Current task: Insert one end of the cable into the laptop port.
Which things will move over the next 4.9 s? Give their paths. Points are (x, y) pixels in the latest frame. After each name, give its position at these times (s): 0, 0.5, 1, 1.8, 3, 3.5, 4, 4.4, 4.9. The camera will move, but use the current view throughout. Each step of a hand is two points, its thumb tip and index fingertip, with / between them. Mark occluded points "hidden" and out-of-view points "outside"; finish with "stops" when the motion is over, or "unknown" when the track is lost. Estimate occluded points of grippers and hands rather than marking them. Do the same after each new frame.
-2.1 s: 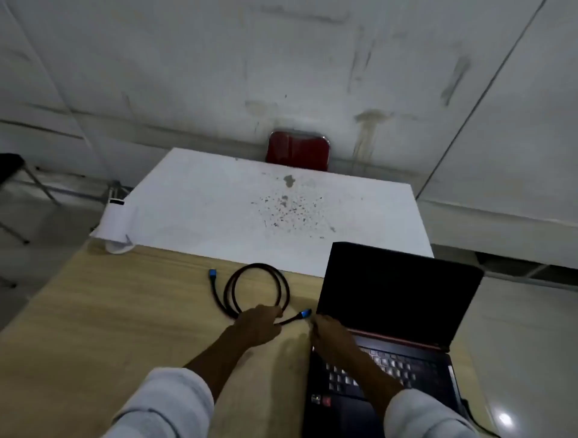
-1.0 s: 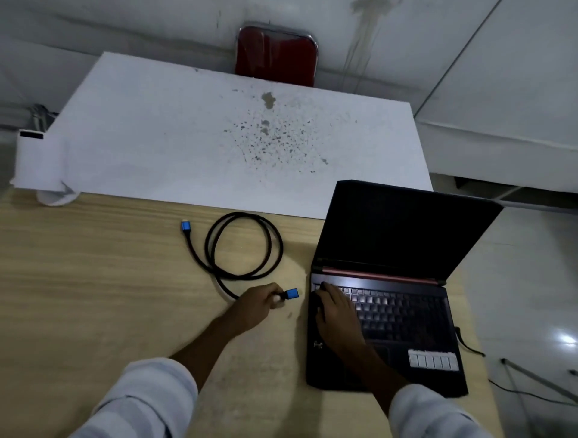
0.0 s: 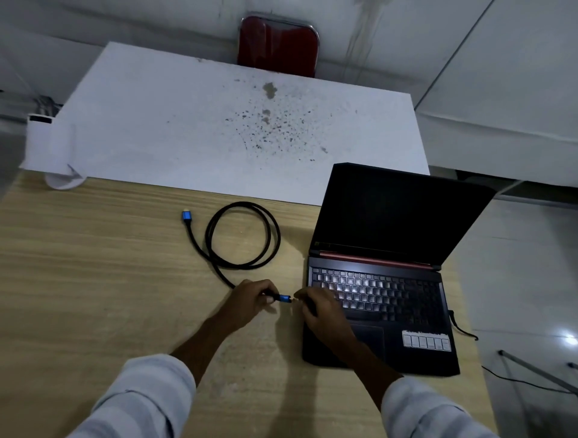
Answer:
left hand: (270, 299)/(276, 300) (282, 295)/(283, 288) (284, 294)/(283, 287) (292, 285)/(295, 280) (289, 291)/(294, 283) (289, 292)/(295, 284) (291, 291)/(297, 281) (294, 287)/(299, 278) (296, 289)/(301, 277)
right hand: (301, 305)/(296, 295) (302, 295)/(306, 281) (303, 306)/(313, 265) stops

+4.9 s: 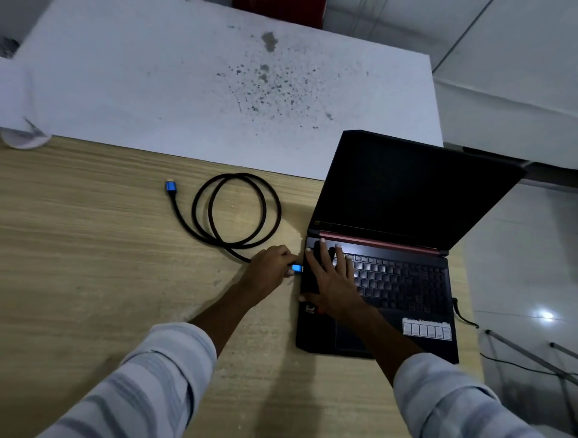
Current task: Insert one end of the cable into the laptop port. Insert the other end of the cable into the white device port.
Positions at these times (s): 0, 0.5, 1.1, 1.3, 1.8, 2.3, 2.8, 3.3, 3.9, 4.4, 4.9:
white cylindrical projector: (17, 101) (17, 101) (17, 101) (17, 101) (17, 101) (17, 101) (13, 99) (63, 119) (134, 159) (134, 164) (143, 154)
left hand: (292, 272)/(297, 260) (289, 272)/(293, 264) (289, 271)/(295, 261) (289, 269)/(293, 260) (223, 232)/(231, 230) (49, 171)/(59, 158) (26, 121)/outside (71, 136)/(21, 93) (144, 186)/(101, 138) (136, 209)/(110, 186) (179, 211)/(164, 194)
right hand: (299, 295)/(309, 247) (300, 295)/(309, 247) (298, 295)/(309, 247) (298, 296)/(308, 247) (252, 264)/(253, 236) (103, 173)/(108, 152) (69, 151)/(73, 129) (148, 186)/(151, 167) (161, 184)/(170, 171) (94, 173)/(103, 117) (109, 159)/(134, 106)

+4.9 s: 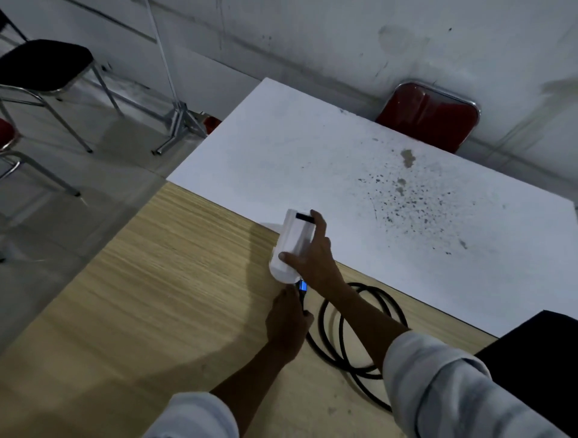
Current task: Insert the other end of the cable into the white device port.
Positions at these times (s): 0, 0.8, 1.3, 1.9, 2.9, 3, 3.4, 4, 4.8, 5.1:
black cable with blue plugs: (357, 336) (344, 346) stops
white cylindrical projector: (293, 246) (308, 258) stops
left hand: (310, 311)/(299, 288) (286, 311)/(287, 302) (289, 302)/(299, 307) (298, 301)/(309, 305) (295, 304)/(301, 291) (297, 302)/(301, 289) (299, 295)/(305, 293) (300, 291)/(308, 291) (303, 288)/(305, 289) (302, 287)/(307, 289)
right hand: (280, 256)/(314, 214) (305, 240)/(323, 225) (301, 241)/(324, 232) (301, 248)/(322, 256) (311, 287)/(311, 281) (320, 272)/(316, 259) (308, 246)/(325, 255) (305, 248)/(326, 258) (301, 251)/(313, 260) (306, 252)/(316, 260)

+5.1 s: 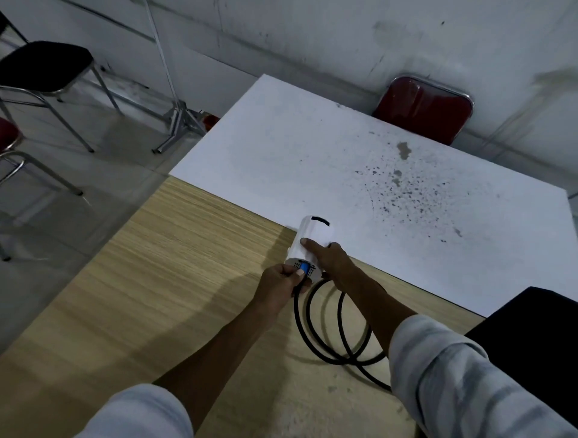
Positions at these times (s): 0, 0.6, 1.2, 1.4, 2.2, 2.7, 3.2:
white cylindrical projector: (309, 247) (308, 248) (310, 251) (310, 251) (311, 249) (317, 233) (318, 228)
left hand: (301, 271)/(306, 273) (281, 280)/(290, 273) (278, 316)/(290, 283) (273, 324)/(289, 288) (259, 324)/(282, 293) (267, 300)/(285, 277) (270, 292)/(291, 267)
right hand: (305, 239)/(315, 247) (301, 240)/(312, 250) (303, 242)/(313, 254) (302, 243)/(314, 250) (298, 256)/(328, 237) (305, 239)/(329, 223) (305, 234)/(330, 220)

